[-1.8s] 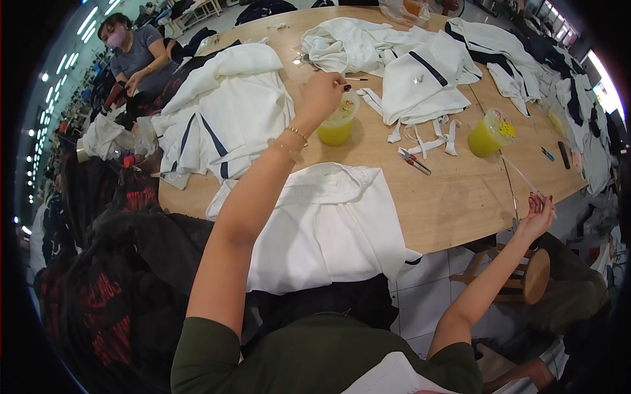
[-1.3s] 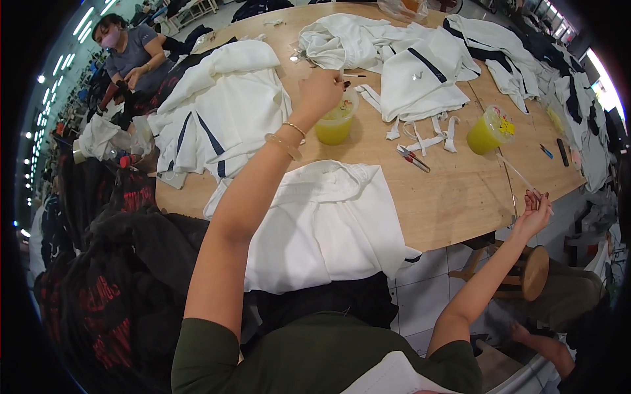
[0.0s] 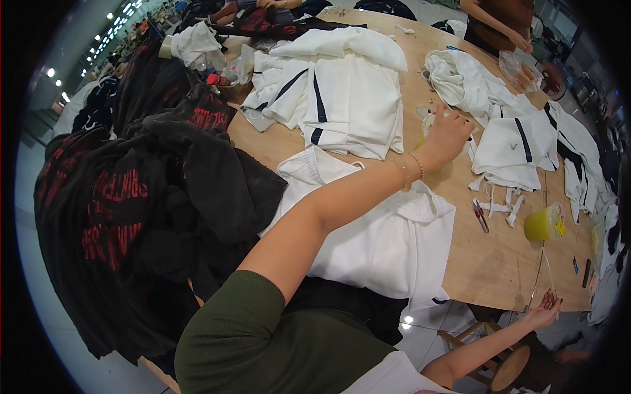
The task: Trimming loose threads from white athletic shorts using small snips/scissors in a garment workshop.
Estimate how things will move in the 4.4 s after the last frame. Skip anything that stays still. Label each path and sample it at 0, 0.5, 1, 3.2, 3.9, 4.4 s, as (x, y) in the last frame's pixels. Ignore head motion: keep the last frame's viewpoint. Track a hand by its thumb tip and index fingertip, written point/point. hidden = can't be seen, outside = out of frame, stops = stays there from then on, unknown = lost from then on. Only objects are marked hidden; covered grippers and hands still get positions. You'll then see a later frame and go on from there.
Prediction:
left hand: (463, 132)/(465, 130) (406, 104)/(395, 80) (234, 109)/(235, 104) (372, 215)/(382, 206) (308, 172)/(318, 155) (308, 174)/(317, 156)
right hand: (559, 301)/(559, 295) (556, 307)/(556, 301) (566, 292)/(565, 287) (371, 126)/(366, 119) (241, 210)/(242, 203) (262, 222)/(260, 215)

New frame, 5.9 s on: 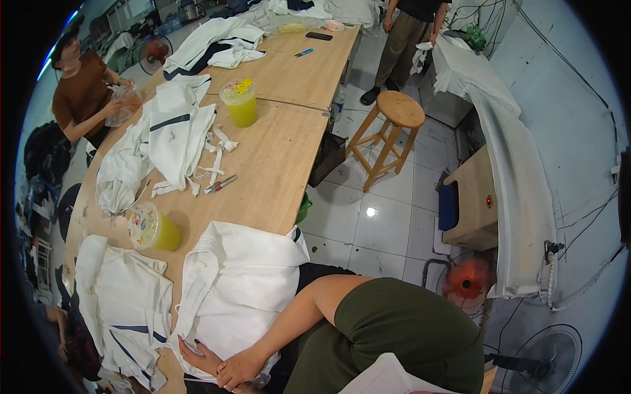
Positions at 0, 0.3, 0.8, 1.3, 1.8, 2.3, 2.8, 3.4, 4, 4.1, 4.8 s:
right hand: (240, 388)/(234, 391) (240, 388)/(234, 391) (241, 388)/(234, 391) (242, 389)/(234, 391) outside unknown

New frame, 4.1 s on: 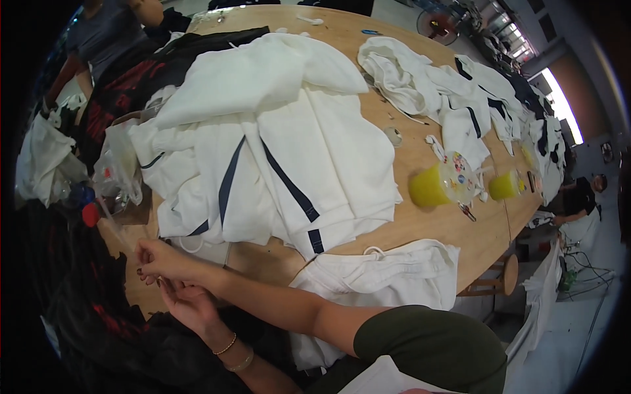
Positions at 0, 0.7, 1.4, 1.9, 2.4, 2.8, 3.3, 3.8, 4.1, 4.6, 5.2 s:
wrapped clear drinking straw: (120, 236) (112, 238) (119, 238) (125, 231) (131, 224) (298, 235) (479, 225) (514, 223) (525, 222) (538, 221) (542, 188)
left hand: (161, 285)/(162, 272) (163, 282)/(166, 272) (171, 270)/(162, 256) (206, 248)/(208, 242) (173, 250)/(178, 240) (202, 253)/(206, 242) (427, 312)/(432, 313) (356, 295)/(358, 294) stops
right hand: (140, 272)/(139, 262) (144, 277)/(138, 269) (155, 262)/(155, 265) outside (521, 186)/(525, 186) (469, 204)/(456, 186) (485, 206)/(487, 198) (541, 212)/(539, 210) (544, 231)/(541, 228) (546, 235)/(543, 230) (552, 196)/(547, 192)

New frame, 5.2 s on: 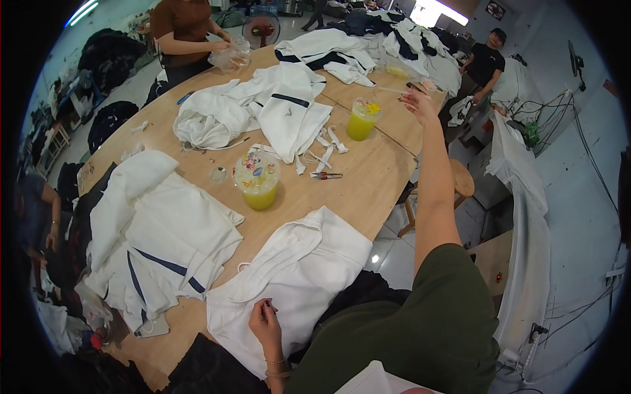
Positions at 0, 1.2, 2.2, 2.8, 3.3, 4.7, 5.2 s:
wrapped clear drinking straw: (397, 92) (381, 85) (421, 38) (388, 89) (450, 65) (376, 106) (359, 116)
left hand: (266, 305)/(269, 302) (265, 306)/(269, 302) (264, 306)/(268, 304) (262, 306)/(266, 303) (261, 306)/(265, 304) (263, 308)/(265, 304) (290, 277)/(285, 268)
right hand: (414, 89)/(408, 90) (385, 79)/(385, 84) (421, 32)/(415, 38) (398, 71)/(395, 76) (445, 56)/(437, 63) (388, 78)/(388, 82) (389, 90)/(384, 98)

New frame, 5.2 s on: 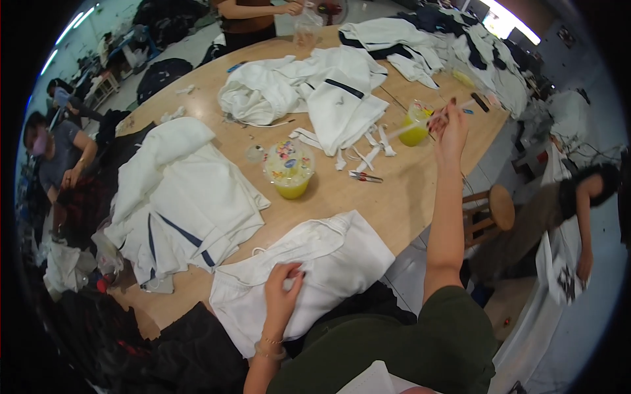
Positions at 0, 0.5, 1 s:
wrapped clear drinking straw: (414, 125) (340, 201) (417, 165)
left hand: (300, 274)/(298, 265) (315, 236)/(313, 233) (304, 270)/(304, 272)
right hand: (452, 103)/(445, 111) (365, 153)/(361, 163) (430, 129)/(424, 137)

